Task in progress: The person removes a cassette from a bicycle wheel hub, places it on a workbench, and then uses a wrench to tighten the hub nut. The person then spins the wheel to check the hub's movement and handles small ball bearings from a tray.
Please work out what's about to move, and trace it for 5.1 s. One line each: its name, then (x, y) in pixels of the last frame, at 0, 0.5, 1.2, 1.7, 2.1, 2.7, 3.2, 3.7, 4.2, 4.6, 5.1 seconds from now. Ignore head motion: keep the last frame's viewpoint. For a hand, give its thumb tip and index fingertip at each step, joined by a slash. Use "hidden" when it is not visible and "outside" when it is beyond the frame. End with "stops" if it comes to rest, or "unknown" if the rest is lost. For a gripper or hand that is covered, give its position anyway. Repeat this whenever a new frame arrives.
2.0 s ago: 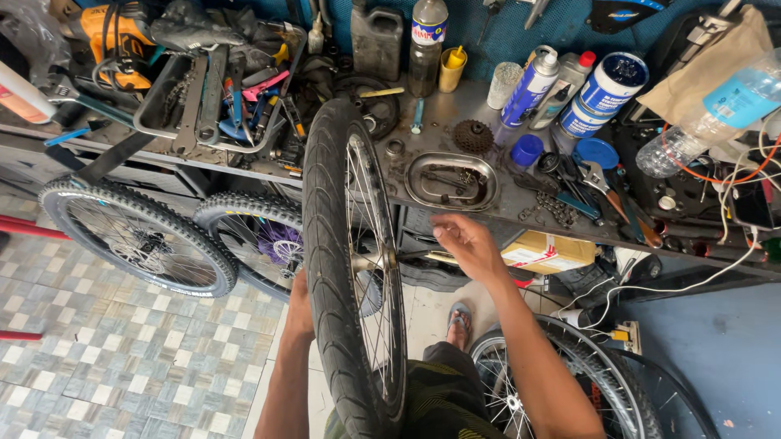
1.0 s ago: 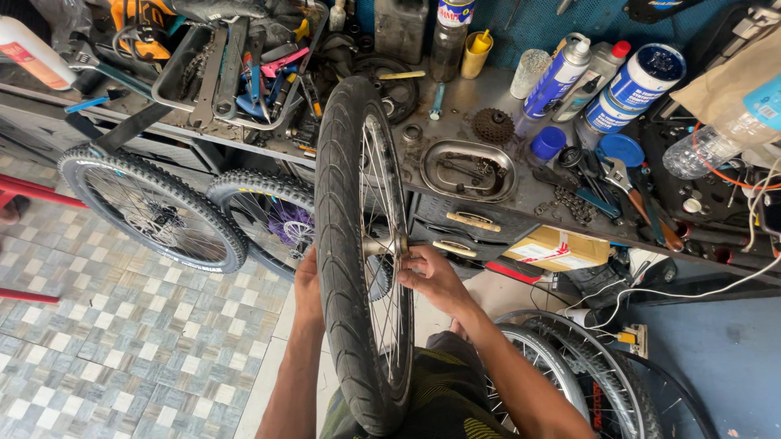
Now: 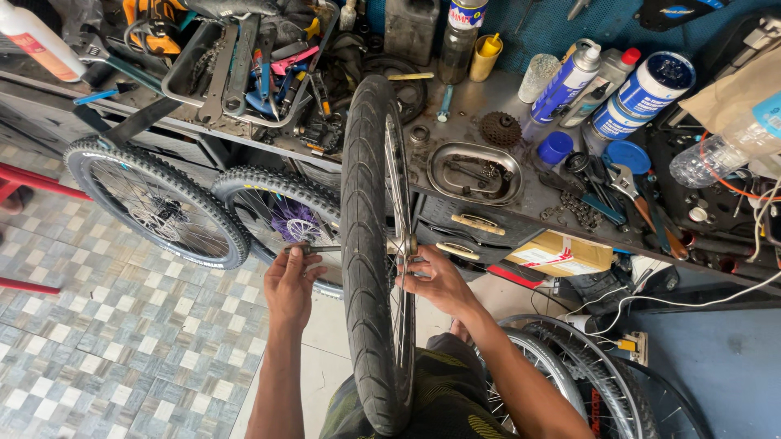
bicycle wheel with black Schwalbe tire: (379, 249) (381, 251) (372, 254) (372, 254) (366, 255) (365, 252) (345, 255) (327, 247) (322, 270) (285, 302) (272, 331)
dark metal hub axle: (325, 249) (313, 253) (298, 117) (390, 128) (489, 136) (463, 179) (474, 172) stops
left hand: (295, 251)/(305, 246) (269, 257)/(281, 253) (213, 126)/(229, 118) (337, 108)/(343, 112) (320, 163)/(313, 114) (353, 280)/(292, 194) (323, 262)/(275, 195) (206, 315)/(190, 258) (360, 339)/(336, 313) (342, 338)/(333, 331) (331, 342)/(330, 339)
right hand: (399, 281)/(398, 254) (399, 281)/(398, 254) (457, 232)/(450, 205) (470, 153)/(462, 156) (526, 150)/(519, 159) (486, 190)/(488, 187) (395, 279)/(390, 272) (408, 253)/(413, 254) (392, 267)/(402, 266) (359, 275)/(372, 272) (350, 285)/(350, 279)

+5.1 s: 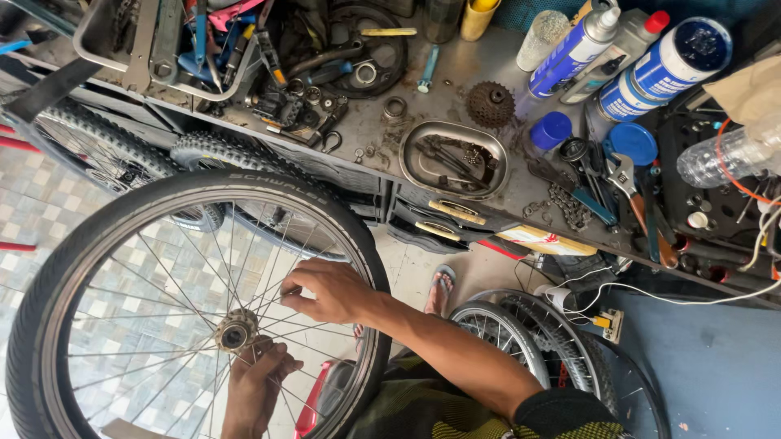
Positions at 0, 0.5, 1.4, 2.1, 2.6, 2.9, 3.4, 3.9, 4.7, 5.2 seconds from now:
bicycle wheel with black Schwalbe tire: (225, 332) (236, 316) (294, 278) (289, 277) (293, 270) (295, 261) (309, 254) (313, 233) (319, 232) (324, 228)
left hand: (278, 352)/(278, 348) (298, 333)/(295, 320) (365, 299)/(363, 287) (359, 289)/(352, 279) (361, 284)/(354, 272) (362, 280)/(356, 268) (372, 279)/(377, 281) (375, 262)/(361, 245) (373, 254)/(355, 244) (383, 260)/(372, 240)
right hand: (286, 305)/(289, 294) (433, 233)/(434, 225) (517, 233)/(497, 223) (515, 228)/(507, 222) (515, 214)/(510, 208) (513, 224)/(512, 216) (512, 194)/(513, 188) (374, 249)/(377, 238) (360, 263)/(364, 251) (377, 254)/(377, 248)

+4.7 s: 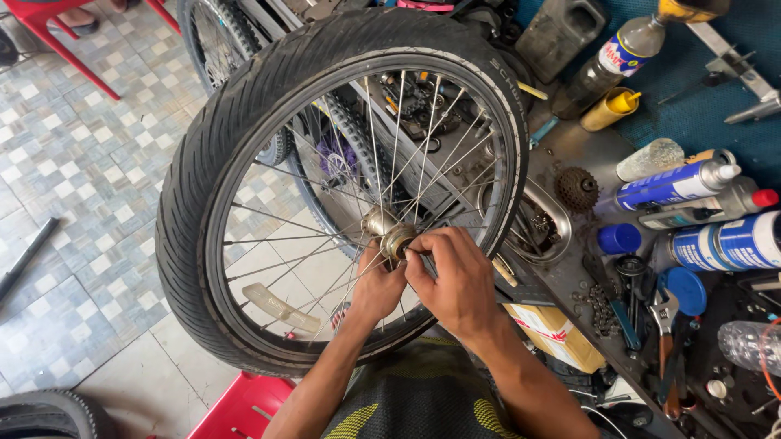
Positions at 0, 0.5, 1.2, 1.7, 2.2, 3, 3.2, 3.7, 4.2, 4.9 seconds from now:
bicycle wheel with black Schwalbe tire: (366, 213) (375, 213) (375, 215) (376, 217) (376, 219) (372, 217) (373, 216) (371, 216) (371, 217) (349, 214)
cluster of small steel ball bearings: hidden (413, 250) (473, 259) (512, 272) (518, 280) (554, 294) (554, 295) (546, 293) (546, 288) (630, 229)
left hand: (409, 258)/(398, 241) (416, 267)/(416, 246) (418, 274)/(421, 242) (418, 275)/(418, 260) (420, 278)/(418, 263) (419, 279)/(415, 262) (419, 279)/(415, 260) (418, 277)/(416, 259) (416, 278)/(415, 263) (401, 273)/(401, 275)
right hand: (409, 254)/(421, 246) (426, 257)/(427, 252) (486, 264)/(476, 257) (529, 277)/(513, 269) (532, 282)/(522, 273) (565, 303)/(551, 289) (565, 304)/(550, 288) (562, 300)/(545, 286) (563, 295)/(547, 281) (642, 238)/(639, 228)

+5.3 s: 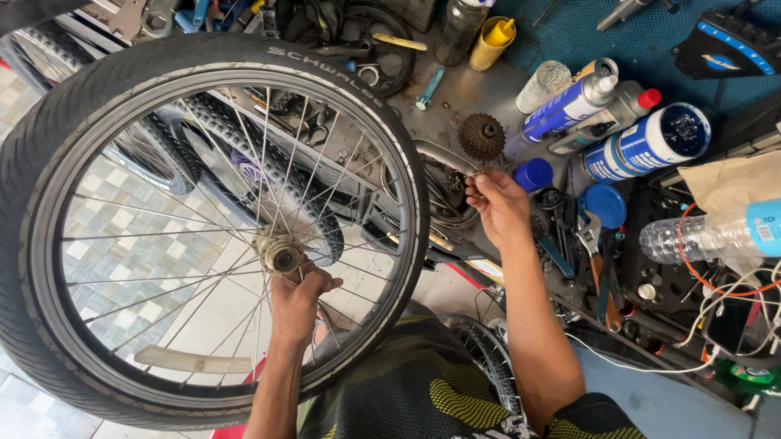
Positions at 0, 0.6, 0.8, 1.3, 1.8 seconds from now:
bicycle wheel with black Schwalbe tire: (249, 241) (224, 253) (226, 250) (247, 243) (257, 232)
cluster of small steel ball bearings: (472, 176) (452, 156) (448, 158) (445, 166) (451, 172)
left hand: (319, 274)/(323, 281) (299, 279)/(299, 279) (303, 276)/(305, 281) (316, 274)/(314, 278) (301, 261)/(303, 254)
right hand: (481, 178)/(479, 174) (455, 159)/(454, 154) (448, 162)/(451, 156) (439, 160)/(440, 152) (455, 154)/(451, 147)

